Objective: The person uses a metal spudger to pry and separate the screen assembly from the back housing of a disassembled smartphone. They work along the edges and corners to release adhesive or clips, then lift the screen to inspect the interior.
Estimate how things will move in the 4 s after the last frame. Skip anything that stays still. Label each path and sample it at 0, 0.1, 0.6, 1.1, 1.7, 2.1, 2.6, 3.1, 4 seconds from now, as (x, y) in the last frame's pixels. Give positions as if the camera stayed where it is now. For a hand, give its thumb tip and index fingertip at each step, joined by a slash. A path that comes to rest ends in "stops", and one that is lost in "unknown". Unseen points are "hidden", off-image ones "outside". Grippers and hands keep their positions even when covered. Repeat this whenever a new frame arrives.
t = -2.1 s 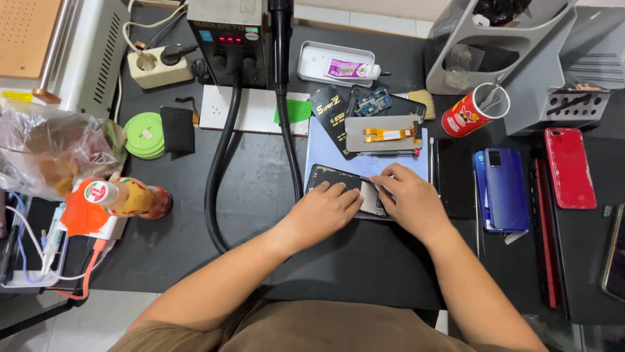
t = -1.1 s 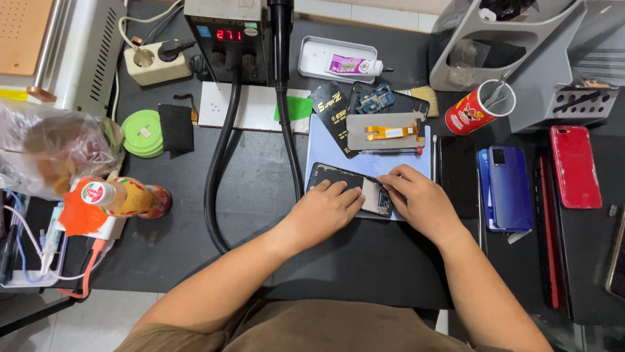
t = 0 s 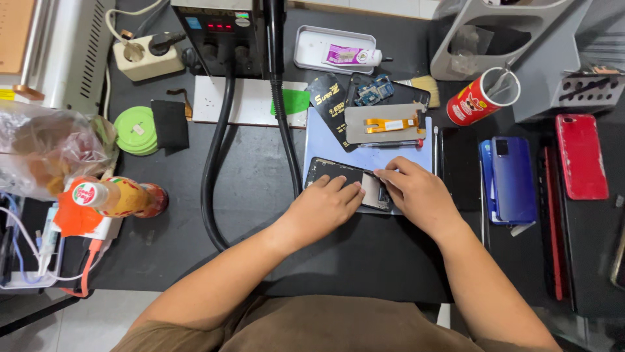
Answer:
thin metal spudger: (380, 175) (371, 174) (374, 175) (379, 177) (362, 171) (370, 173) (383, 174) (369, 161) (367, 154)
right hand: (384, 182)/(376, 173) (376, 186)/(367, 171) (377, 182)/(372, 174) (382, 181)/(377, 175) (366, 181)/(358, 171) (371, 179)/(365, 170) (381, 179)/(372, 169) (355, 167)/(369, 165) (346, 167)/(367, 162)

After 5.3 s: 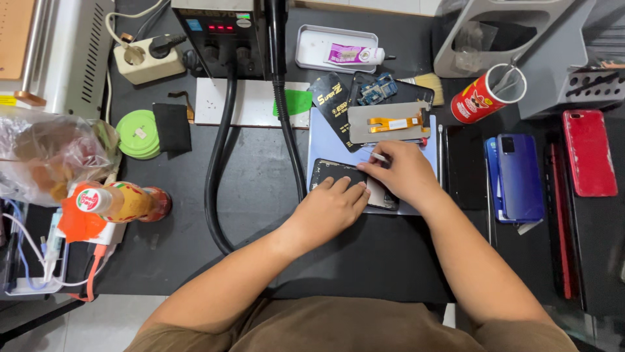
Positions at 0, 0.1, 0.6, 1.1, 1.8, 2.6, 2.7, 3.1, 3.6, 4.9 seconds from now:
thin metal spudger: (379, 157) (385, 156) (370, 157) (371, 169) (401, 151) (377, 164) (385, 158) (415, 139) (422, 139) (375, 176)
right hand: (358, 168)/(374, 164) (369, 169)/(381, 153) (354, 170)/(359, 150) (372, 172)/(373, 161) (389, 150)/(395, 146) (372, 168)/(374, 163) (380, 162)/(383, 157) (402, 133)/(412, 137) (413, 137)/(435, 128) (376, 179)/(373, 173)

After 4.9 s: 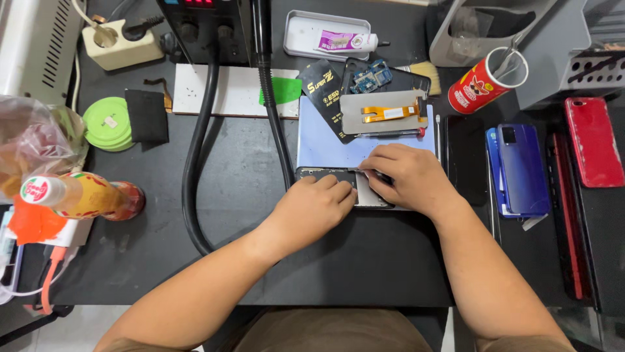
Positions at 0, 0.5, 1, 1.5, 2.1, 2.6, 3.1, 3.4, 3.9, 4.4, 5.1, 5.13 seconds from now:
thin metal spudger: (367, 172) (362, 168) (354, 162) (356, 164) (348, 164) (338, 164) (336, 165) (336, 165) (327, 163) (329, 163) (336, 164) (342, 164)
right hand: (368, 175)/(365, 168) (369, 176)/(362, 166) (358, 171)/(352, 163) (364, 174)/(358, 165) (355, 174)/(347, 163) (352, 177)/(340, 166) (353, 178)/(339, 164) (354, 177)/(341, 164) (345, 180)/(334, 165) (345, 180)/(333, 164) (353, 183)/(339, 166) (355, 180)/(345, 166)

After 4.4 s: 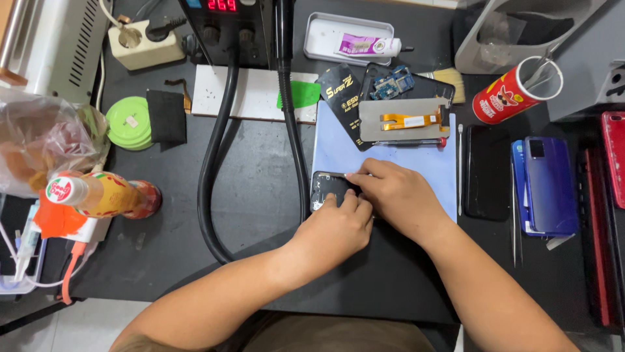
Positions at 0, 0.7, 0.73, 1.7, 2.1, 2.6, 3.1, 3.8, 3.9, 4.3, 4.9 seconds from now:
thin metal spudger: (347, 176) (354, 177) (360, 177) (362, 177) (370, 164) (367, 161) (374, 165) (363, 161) (373, 162) stops
right hand: (363, 193)/(351, 177) (370, 197)/(357, 178) (373, 194)/(362, 179) (370, 185)/(364, 177) (348, 177)/(368, 165) (343, 175)/(367, 169) (354, 177)/(376, 175) (344, 175)/(369, 171) (351, 175)/(377, 174) stops

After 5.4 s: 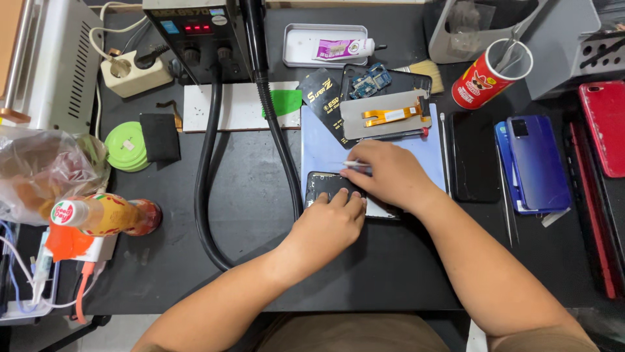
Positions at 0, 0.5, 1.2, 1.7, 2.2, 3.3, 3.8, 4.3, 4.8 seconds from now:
black disassembled smartphone frame: (353, 196) (353, 196) (366, 176) (354, 148) (359, 156) (406, 124) (388, 140) (358, 154) (331, 173)
thin metal spudger: (356, 164) (349, 164) (449, 144) (416, 164) (387, 182) (431, 160) (412, 178) (390, 194) (399, 202)
left hand: (347, 221)/(357, 200) (350, 218)/(358, 203) (338, 196)/(359, 173) (335, 170)/(340, 142) (340, 179)/(343, 157) unknown
right hand: (344, 174)/(355, 165) (352, 169)/(354, 161) (439, 121)/(437, 128) (382, 156)/(391, 128) (374, 174)/(387, 142) (414, 152)/(434, 125) (394, 160)/(412, 131) (372, 176)/(384, 145) (376, 183)/(382, 163)

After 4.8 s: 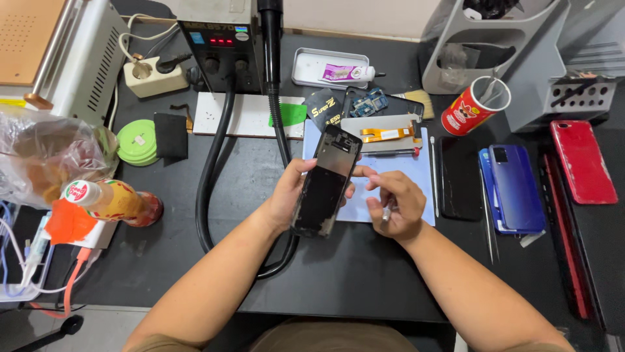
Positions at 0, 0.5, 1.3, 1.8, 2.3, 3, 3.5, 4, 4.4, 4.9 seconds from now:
black disassembled smartphone frame: (326, 182) (320, 177) (333, 186) (330, 202) (333, 208) (333, 216) (332, 213) (331, 217) (331, 216) (334, 212)
thin metal spudger: (387, 212) (385, 205) (386, 202) (388, 194) (391, 192) (386, 188) (380, 183) (380, 186) (385, 181) (380, 177)
left hand: (312, 159)/(360, 166) (313, 163)/(342, 140) (328, 179)/(356, 173) (313, 159)/(361, 176) (327, 165)/(368, 186) (334, 175)/(364, 202) (332, 172)/(361, 197) (335, 175)/(360, 203) (333, 173)/(363, 201) (337, 173)/(366, 200)
right hand: (367, 193)/(373, 175) (366, 188)/(371, 173) (369, 181)/(372, 167) (373, 177)/(376, 163) (375, 176)/(379, 160) (365, 172)/(369, 167) (365, 174)/(367, 168) (365, 177)/(365, 172) (369, 182)/(374, 162) (367, 175)/(374, 162)

